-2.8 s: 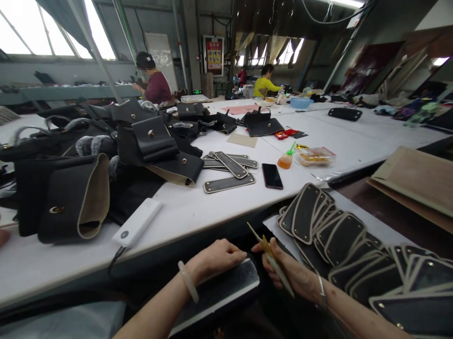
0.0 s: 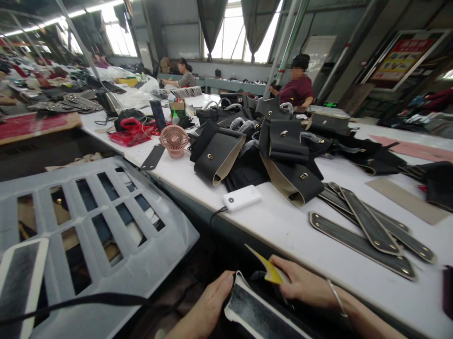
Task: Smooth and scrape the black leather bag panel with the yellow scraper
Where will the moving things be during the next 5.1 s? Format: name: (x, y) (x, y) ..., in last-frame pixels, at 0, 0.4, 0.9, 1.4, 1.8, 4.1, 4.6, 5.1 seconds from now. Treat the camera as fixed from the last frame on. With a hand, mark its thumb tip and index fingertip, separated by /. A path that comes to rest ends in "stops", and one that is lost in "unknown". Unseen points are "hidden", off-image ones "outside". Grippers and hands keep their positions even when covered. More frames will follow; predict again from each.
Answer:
yellow scraper: (268, 267) (250, 254) (245, 257) (238, 260) (239, 261) (238, 262) (238, 266) (238, 265)
left hand: (233, 273)/(244, 283) (228, 270)/(215, 247) (230, 274)/(233, 260) (226, 273)/(216, 249) (227, 276)/(224, 256) unknown
right hand: (269, 285)/(272, 278) (230, 245)/(246, 247) (224, 251)/(238, 249) (217, 260)/(232, 252) (219, 259)/(232, 255) (219, 262)/(231, 254) (218, 261)/(231, 258) (221, 258)/(235, 257)

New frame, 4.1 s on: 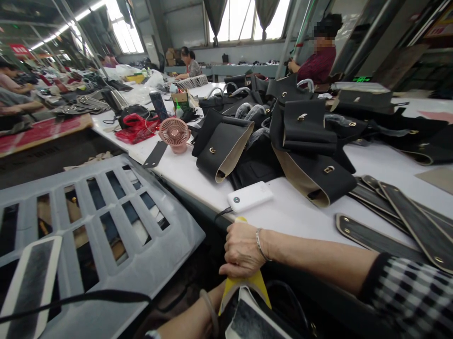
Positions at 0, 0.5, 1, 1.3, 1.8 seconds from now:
yellow scraper: (243, 275) (243, 280) (243, 280) (248, 280) (254, 284)
right hand: (221, 274)/(237, 264) (219, 274)/(236, 269) (223, 269)/(240, 268) (225, 268)/(242, 270) (227, 268)/(246, 274)

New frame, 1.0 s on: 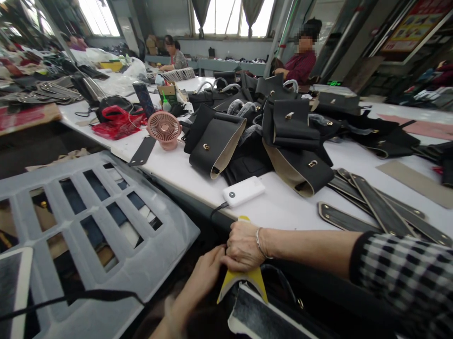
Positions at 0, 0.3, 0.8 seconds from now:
yellow scraper: (243, 268) (247, 268) (253, 271)
black leather bag with white-edged panel: (269, 317) (272, 323) (281, 333)
left hand: (222, 245)/(226, 242) (237, 279)/(243, 271) (238, 278)/(247, 264)

